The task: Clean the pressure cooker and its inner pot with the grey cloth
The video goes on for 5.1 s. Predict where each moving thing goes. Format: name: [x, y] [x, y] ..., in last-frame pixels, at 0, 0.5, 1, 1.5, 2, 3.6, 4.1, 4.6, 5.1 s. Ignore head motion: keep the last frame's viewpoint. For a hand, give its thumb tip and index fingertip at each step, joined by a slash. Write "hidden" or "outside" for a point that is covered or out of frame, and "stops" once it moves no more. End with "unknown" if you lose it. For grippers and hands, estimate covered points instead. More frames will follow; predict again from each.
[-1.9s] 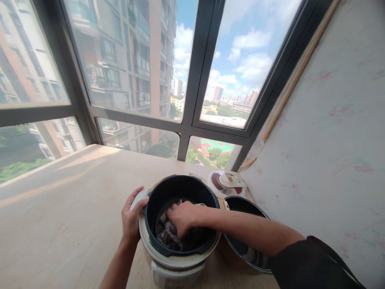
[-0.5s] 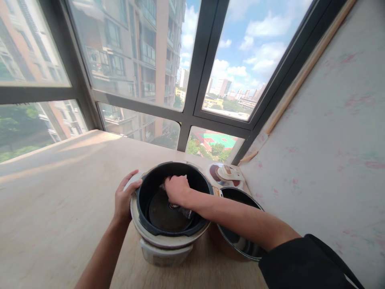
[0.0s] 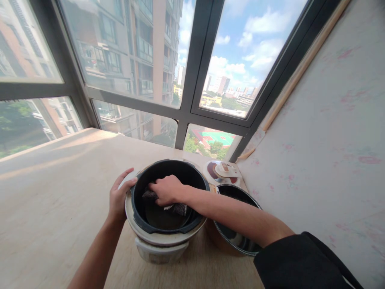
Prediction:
grey cloth: [168, 206] [170, 213] [171, 215] [175, 214] [175, 213] [153, 180] [149, 202] [149, 186] [162, 172]
right hand: [155, 201]/[152, 191] [147, 212]/[139, 199] [153, 219]/[149, 215] [160, 225]/[159, 221] [159, 220]/[158, 216] [151, 168]/[153, 161] [143, 198]/[134, 185] [146, 178]/[143, 165] [164, 165]/[161, 153]

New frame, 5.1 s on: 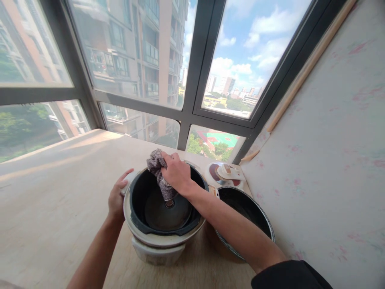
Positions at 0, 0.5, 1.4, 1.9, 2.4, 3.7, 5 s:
grey cloth: [161, 173] [179, 176] [168, 203] [100, 200] [119, 170] [188, 171] [199, 179]
right hand: [163, 166]/[161, 153] [183, 166]/[180, 156] [173, 198]/[173, 176] [109, 212]/[93, 185] [124, 175]/[118, 161] [184, 159]/[184, 155] [205, 177]/[206, 161]

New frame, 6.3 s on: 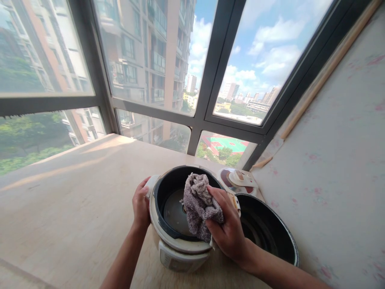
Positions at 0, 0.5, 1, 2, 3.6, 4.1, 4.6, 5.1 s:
grey cloth: [200, 206] [166, 207] [166, 209] [203, 213] [262, 233] [217, 252] [138, 277] [113, 251]
left hand: [148, 186]/[151, 179] [148, 186]/[151, 178] [148, 187]/[150, 179] [148, 187]/[149, 182] [169, 235]/[173, 228] outside/[202, 241] outside/[156, 260] [124, 252]/[104, 242]
right hand: [208, 215]/[208, 188] [176, 217]/[165, 191] [171, 219]/[164, 203] [197, 200]/[193, 196] [269, 217]/[273, 194] [224, 273]/[229, 218] outside/[147, 281] [217, 263]/[216, 213]

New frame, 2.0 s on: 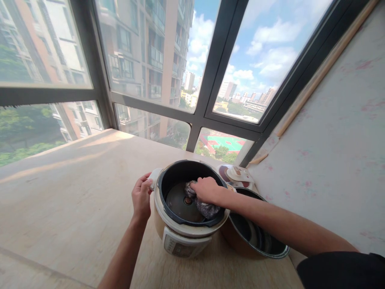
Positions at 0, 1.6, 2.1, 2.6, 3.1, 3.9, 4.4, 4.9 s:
grey cloth: [203, 204] [259, 217] [220, 232] [149, 254] [121, 236] [142, 198] [143, 199] [143, 235]
left hand: [151, 179]/[151, 175] [177, 218]/[180, 212] [229, 278]/[206, 223] [179, 275]/[163, 242] [132, 236]/[111, 229] [145, 199]/[142, 191] [144, 201]/[142, 193] [151, 238]/[136, 230]
right hand: [197, 192]/[193, 188] [265, 203]/[269, 183] [227, 249]/[231, 203] outside/[160, 254] [222, 239]/[219, 197] [222, 192]/[225, 178] [222, 191]/[224, 181] [221, 191]/[223, 181]

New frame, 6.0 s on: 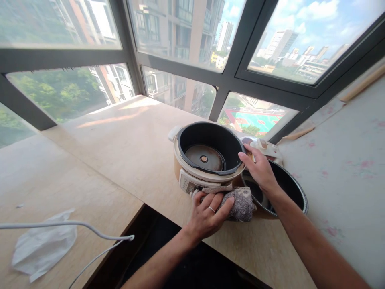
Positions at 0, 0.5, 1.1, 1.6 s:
grey cloth: [235, 202] [215, 194] [157, 166] [211, 200]
pressure cooker body: [208, 161] [207, 160] [201, 159] [197, 159]
left hand: [220, 209]/[233, 200] [210, 203]/[203, 191] [168, 174]/[141, 171] [204, 204]/[203, 197]

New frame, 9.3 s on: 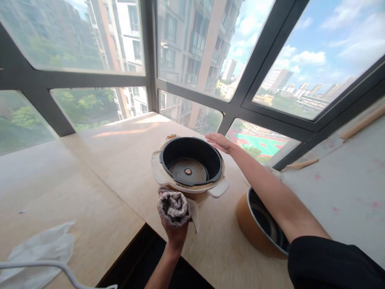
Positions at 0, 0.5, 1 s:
pressure cooker body: [190, 169] [190, 171] [178, 167]
right hand: [205, 136]/[205, 137] [189, 143]/[189, 144] [191, 141]/[193, 146]

